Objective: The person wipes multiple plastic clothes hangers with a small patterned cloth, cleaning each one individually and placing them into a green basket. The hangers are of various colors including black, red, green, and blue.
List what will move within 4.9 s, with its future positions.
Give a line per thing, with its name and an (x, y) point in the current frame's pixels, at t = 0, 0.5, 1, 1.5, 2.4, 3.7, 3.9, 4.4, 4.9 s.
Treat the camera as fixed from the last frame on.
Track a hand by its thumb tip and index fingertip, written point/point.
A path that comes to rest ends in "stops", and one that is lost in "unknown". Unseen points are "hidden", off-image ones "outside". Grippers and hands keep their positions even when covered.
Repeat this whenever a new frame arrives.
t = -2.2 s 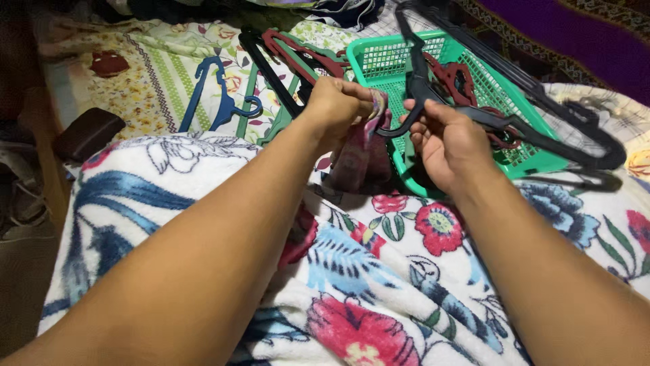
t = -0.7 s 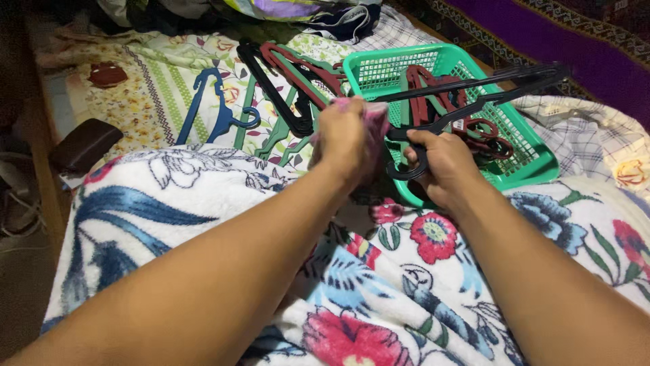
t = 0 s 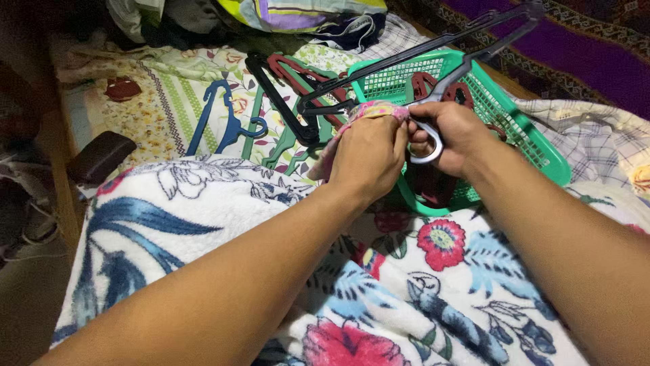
large black plastic hanger: (412, 107) (410, 112) (404, 112) (415, 109) (408, 115) (422, 114) (422, 112) (426, 113) (409, 112)
small pink patterned cloth: (364, 118) (372, 117) (363, 113) (355, 113) (372, 118) (380, 119) (382, 116) (383, 119) (349, 102)
left hand: (405, 124)/(399, 131) (395, 122)/(388, 129) (378, 117)/(369, 124) (363, 115)/(352, 125) (403, 128)/(393, 136) (413, 134)/(404, 147) (410, 131)/(400, 142) (418, 138)/(407, 147) (367, 106)/(360, 117)
right hand: (415, 107)/(411, 119) (414, 105)/(418, 118) (415, 108)/(417, 117) (429, 101)/(435, 115) (413, 111)/(410, 123) (446, 98)/(413, 124) (451, 96)/(412, 125) (455, 94)/(415, 121) (424, 98)/(420, 119)

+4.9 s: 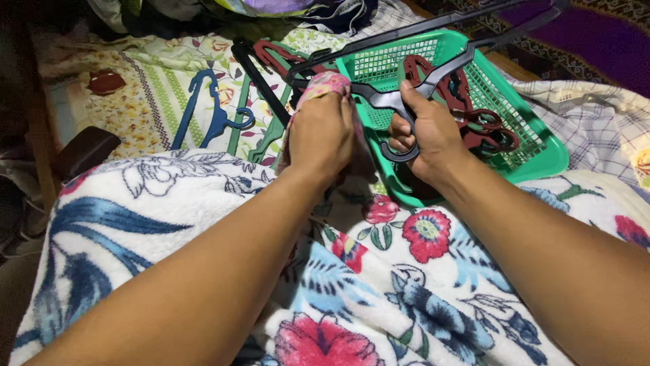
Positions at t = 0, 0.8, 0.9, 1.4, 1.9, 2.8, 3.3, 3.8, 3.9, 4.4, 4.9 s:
large black plastic hanger: (394, 100) (387, 103) (387, 102) (412, 90) (392, 103) (382, 106) (384, 106) (386, 107) (383, 107) (388, 105) (447, 52)
small pink patterned cloth: (329, 91) (332, 109) (329, 98) (323, 119) (329, 128) (313, 128) (318, 128) (306, 128) (316, 127) (299, 129) (331, 123)
left hand: (348, 95)/(343, 106) (320, 79)/(318, 87) (332, 79)/(330, 85) (298, 91)/(303, 82) (300, 81)/(311, 84) (294, 83)/(302, 88) (306, 90)/(309, 85) (285, 90)/(287, 86) (303, 91)/(306, 85) (264, 90)/(264, 87) (324, 104)/(327, 95)
right hand: (409, 84)/(406, 107) (400, 85)/(399, 112) (402, 84)/(399, 113) (425, 76)/(417, 99) (402, 90)/(404, 112) (396, 90)/(397, 116) (397, 91)/(395, 116) (398, 90)/(395, 115) (397, 90)/(398, 118) (403, 91)/(402, 113) (494, 48)/(447, 67)

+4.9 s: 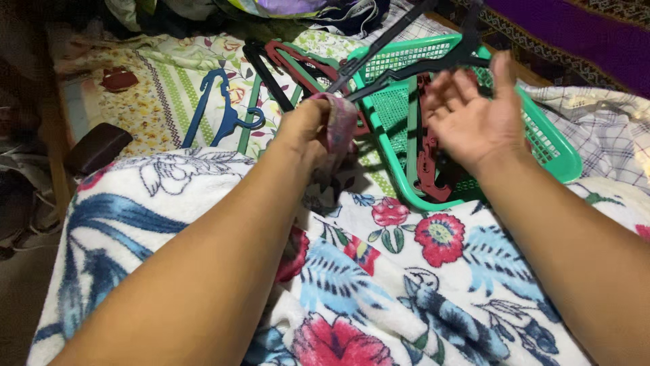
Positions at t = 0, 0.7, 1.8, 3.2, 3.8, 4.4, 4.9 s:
large black plastic hanger: (459, 56) (500, 65) (429, 32) (380, 38) (358, 33) (354, 36) (376, 43)
small pink patterned cloth: (340, 124) (363, 134) (359, 137) (338, 134) (310, 117) (315, 124) (341, 137)
left hand: (334, 105)/(337, 97) (363, 121)/(362, 120) (365, 117)/(369, 121) (345, 106)/(344, 104) (303, 76)/(299, 80) (306, 84)/(305, 83) (346, 109)/(344, 110)
right hand: (507, 52)/(459, 71) (412, 93)/(403, 105) (392, 110)/(385, 129) (379, 122)/(378, 147) (368, 128)/(369, 153) (372, 127)/(373, 155) (385, 121)/(386, 146)

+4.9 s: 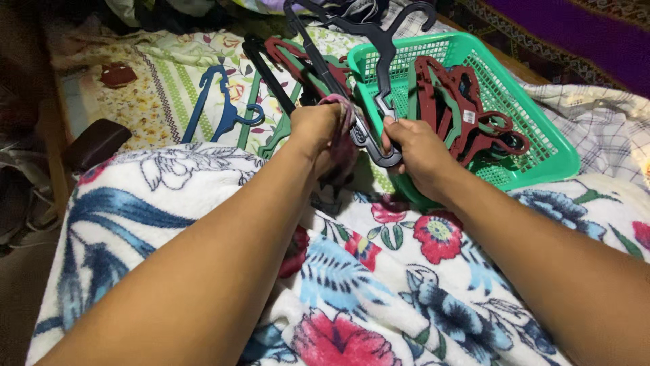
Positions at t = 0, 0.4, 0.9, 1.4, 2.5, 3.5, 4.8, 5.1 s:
large black plastic hanger: (380, 40) (365, 49) (375, 58) (385, 62) (397, 79) (387, 84) (405, 81) (389, 83)
small pink patterned cloth: (342, 134) (322, 128) (334, 132) (347, 139) (340, 136) (311, 128) (346, 133) (316, 126)
left hand: (347, 106)/(345, 107) (316, 89)/(316, 91) (332, 106)/(335, 105) (348, 111)/(350, 115) (337, 108)/(338, 106) (302, 88)/(300, 90) (349, 105)/(354, 103) (306, 84)/(307, 80)
right hand: (386, 119)/(387, 144) (379, 122)/(384, 151) (385, 123)/(389, 153) (396, 125)/(399, 151) (359, 145)/(358, 122) (351, 158)/(349, 134) (364, 143)/(365, 120) (352, 157)/(352, 132)

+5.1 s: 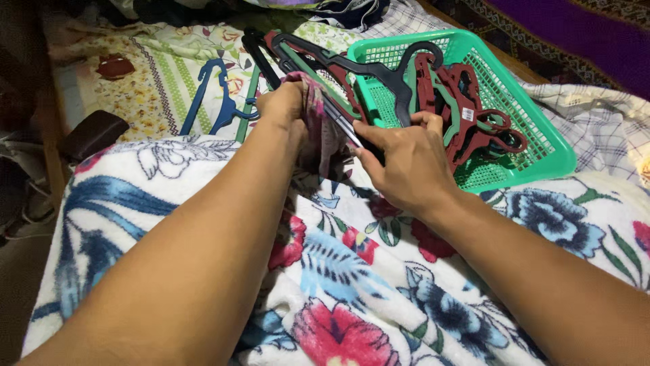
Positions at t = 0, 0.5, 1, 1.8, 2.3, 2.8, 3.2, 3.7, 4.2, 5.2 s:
large black plastic hanger: (393, 79) (413, 70) (413, 58) (425, 60) (430, 61) (427, 57) (423, 56) (456, 44) (430, 66) (431, 103)
small pink patterned cloth: (319, 122) (338, 125) (313, 118) (317, 113) (346, 117) (339, 119) (328, 119) (344, 104) (327, 114) (345, 143)
left hand: (310, 80)/(311, 76) (329, 89)/(331, 88) (300, 66)/(309, 68) (295, 74)/(301, 72) (335, 80)/(343, 86) (326, 68)/(332, 74) (310, 66)/(317, 77) (315, 51)/(338, 68) (316, 76)/(323, 74) (330, 105)/(338, 110)
right hand: (356, 153)/(355, 128) (369, 133)/(367, 109) (375, 135)/(370, 108) (376, 129)/(371, 103) (378, 123)/(374, 98) (373, 125)/(371, 98) (371, 127)/(366, 101) (391, 108)/(392, 80) (387, 119)/(387, 94) (397, 147)/(393, 127)

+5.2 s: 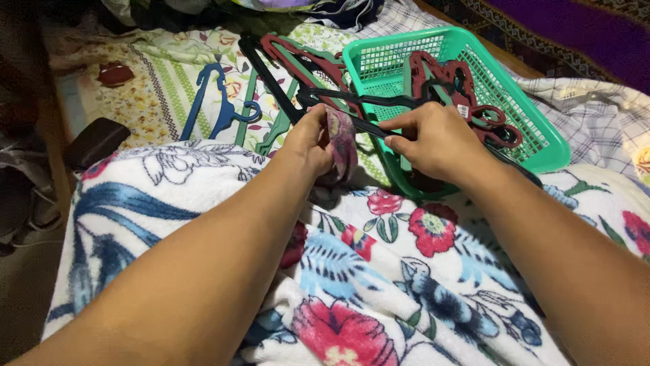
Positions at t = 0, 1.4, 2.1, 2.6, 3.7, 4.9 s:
large black plastic hanger: (421, 101) (428, 88) (424, 66) (431, 67) (434, 48) (314, 61)
small pink patterned cloth: (340, 142) (339, 145) (323, 137) (322, 137) (352, 156) (336, 139)
left hand: (325, 105)/(332, 109) (331, 112)/(332, 114) (302, 103)/(309, 103) (291, 105)/(301, 101) (344, 132)/(348, 133) (335, 115)/(337, 113)
right hand: (389, 144)/(386, 125) (352, 139)/(344, 119) (360, 127)/(347, 103) (378, 125)/(365, 105) (389, 114)/(380, 121) (370, 121)/(370, 131)

